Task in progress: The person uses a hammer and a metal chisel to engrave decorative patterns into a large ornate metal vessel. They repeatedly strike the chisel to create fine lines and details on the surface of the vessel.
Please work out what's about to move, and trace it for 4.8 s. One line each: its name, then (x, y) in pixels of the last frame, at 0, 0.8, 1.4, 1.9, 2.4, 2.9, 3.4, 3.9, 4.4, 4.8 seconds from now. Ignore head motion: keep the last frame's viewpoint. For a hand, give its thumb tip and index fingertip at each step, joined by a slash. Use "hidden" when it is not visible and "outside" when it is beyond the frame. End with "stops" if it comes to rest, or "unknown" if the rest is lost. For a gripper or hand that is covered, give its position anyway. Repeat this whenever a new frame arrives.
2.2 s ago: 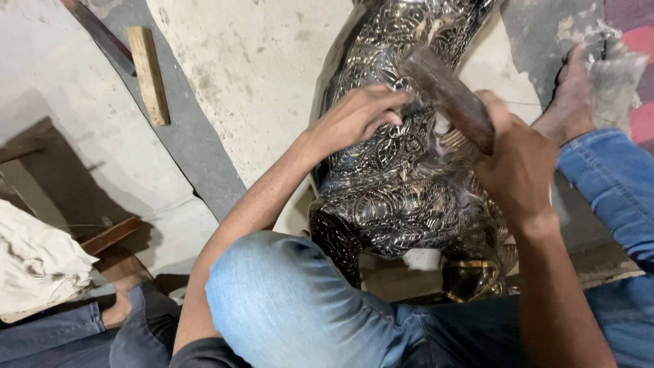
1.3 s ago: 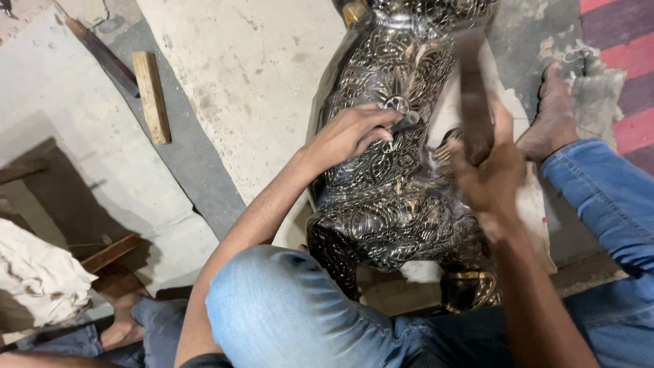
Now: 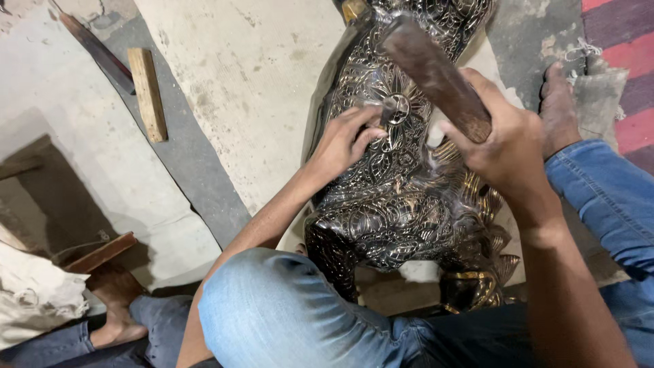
dark wooden mallet stick: (437, 80) (407, 72) (399, 100) (404, 79) (446, 58) (436, 94) (398, 104) (410, 89) (410, 91) (400, 91)
right hand: (449, 118)/(461, 78) (434, 113)/(437, 90) (437, 113)/(447, 88) (433, 114)/(438, 98) (433, 113)/(438, 97) (428, 112)/(436, 104) (439, 118)/(442, 107) (450, 115)/(453, 106) (443, 127)/(451, 113) (437, 132)/(441, 112)

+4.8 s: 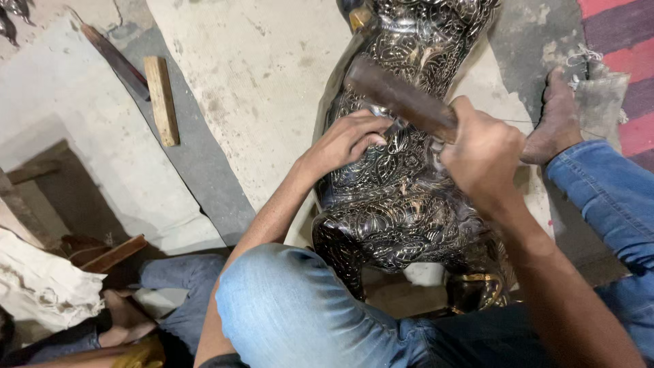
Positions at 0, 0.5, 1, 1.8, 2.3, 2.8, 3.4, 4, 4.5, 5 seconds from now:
dark wooden mallet stick: (404, 99) (418, 88) (404, 95) (389, 115) (408, 85) (440, 79) (396, 111) (401, 110) (410, 121) (409, 129)
right hand: (441, 140)/(445, 120) (435, 134)/(442, 106) (430, 140)/(435, 122) (432, 140)/(435, 117) (439, 136)/(433, 116) (422, 139)/(429, 117) (432, 146)/(433, 126) (437, 144)/(434, 107) (435, 154)/(434, 110) (440, 159)/(447, 116)

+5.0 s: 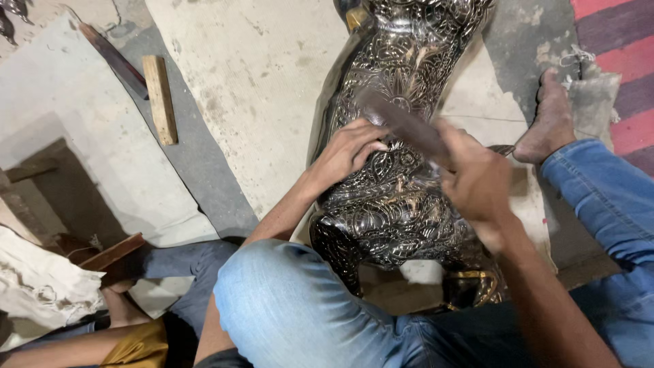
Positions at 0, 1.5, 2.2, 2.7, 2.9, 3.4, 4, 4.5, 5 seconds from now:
dark wooden mallet stick: (407, 128) (408, 93) (401, 95) (401, 103) (416, 94) (402, 106) (412, 90) (413, 92) (398, 110)
small metal chisel: (388, 138) (381, 124) (382, 125) (382, 124) (383, 122) (379, 126) stops
left hand: (383, 144)/(393, 129) (385, 137)/(382, 119) (382, 139)/(385, 129) (381, 137)/(381, 119) (381, 136)/(383, 121) (379, 138)/(380, 122) (376, 137)/(378, 121) (378, 136)/(380, 122) (378, 140)/(382, 128)
right hand: (438, 157)/(446, 114) (428, 132)/(434, 79) (444, 127)/(425, 87) (453, 129)/(435, 89) (449, 139)/(444, 86) (464, 128)/(426, 94) (456, 142)/(436, 89) (447, 137)/(436, 97) (446, 146)/(420, 110)

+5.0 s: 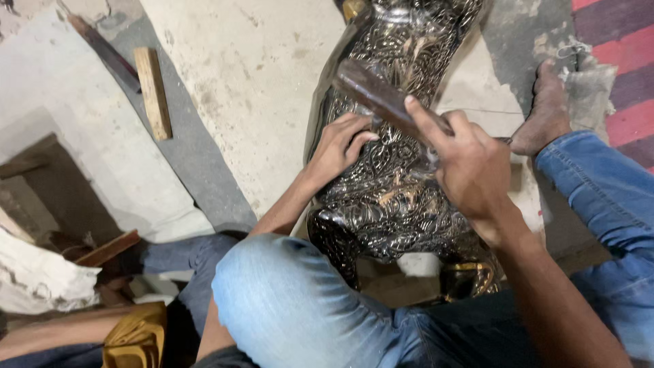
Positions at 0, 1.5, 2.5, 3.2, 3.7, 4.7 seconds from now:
dark wooden mallet stick: (393, 104) (412, 68) (439, 71) (449, 66) (400, 102) (424, 96)
small metal chisel: (374, 124) (370, 126) (375, 116) (380, 115) (376, 117) (378, 88)
left hand: (373, 135)/(377, 123) (374, 136)/(373, 123) (377, 132)/(377, 111) (375, 129)/(378, 115) (373, 130)/(377, 115) (382, 113)/(377, 89)
right hand: (441, 141)/(415, 105) (454, 122)/(452, 63) (432, 132)/(447, 96) (441, 127)/(448, 74) (448, 128)/(427, 82) (444, 125)/(456, 112)

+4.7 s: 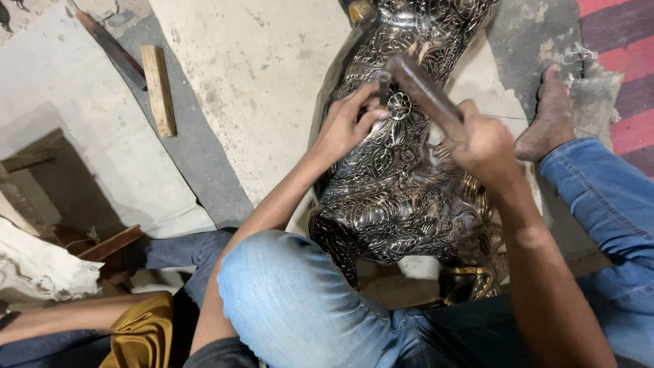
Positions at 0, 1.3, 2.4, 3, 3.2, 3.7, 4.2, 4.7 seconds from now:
dark wooden mallet stick: (429, 98) (418, 80) (411, 75) (386, 53) (371, 68) (374, 54) (404, 46) (422, 43)
small metal chisel: (383, 89) (385, 108) (377, 103) stops
left hand: (387, 114)/(382, 90) (381, 128)/(383, 109) (378, 124)/(379, 104) (375, 119)/(373, 102) stops
right hand: (449, 128)/(460, 115) (443, 121)/(454, 101) (443, 113)/(444, 88) (421, 94)/(428, 68) (430, 97)/(423, 70) (428, 88)/(414, 64) (433, 92)/(422, 51) (428, 89)/(426, 53)

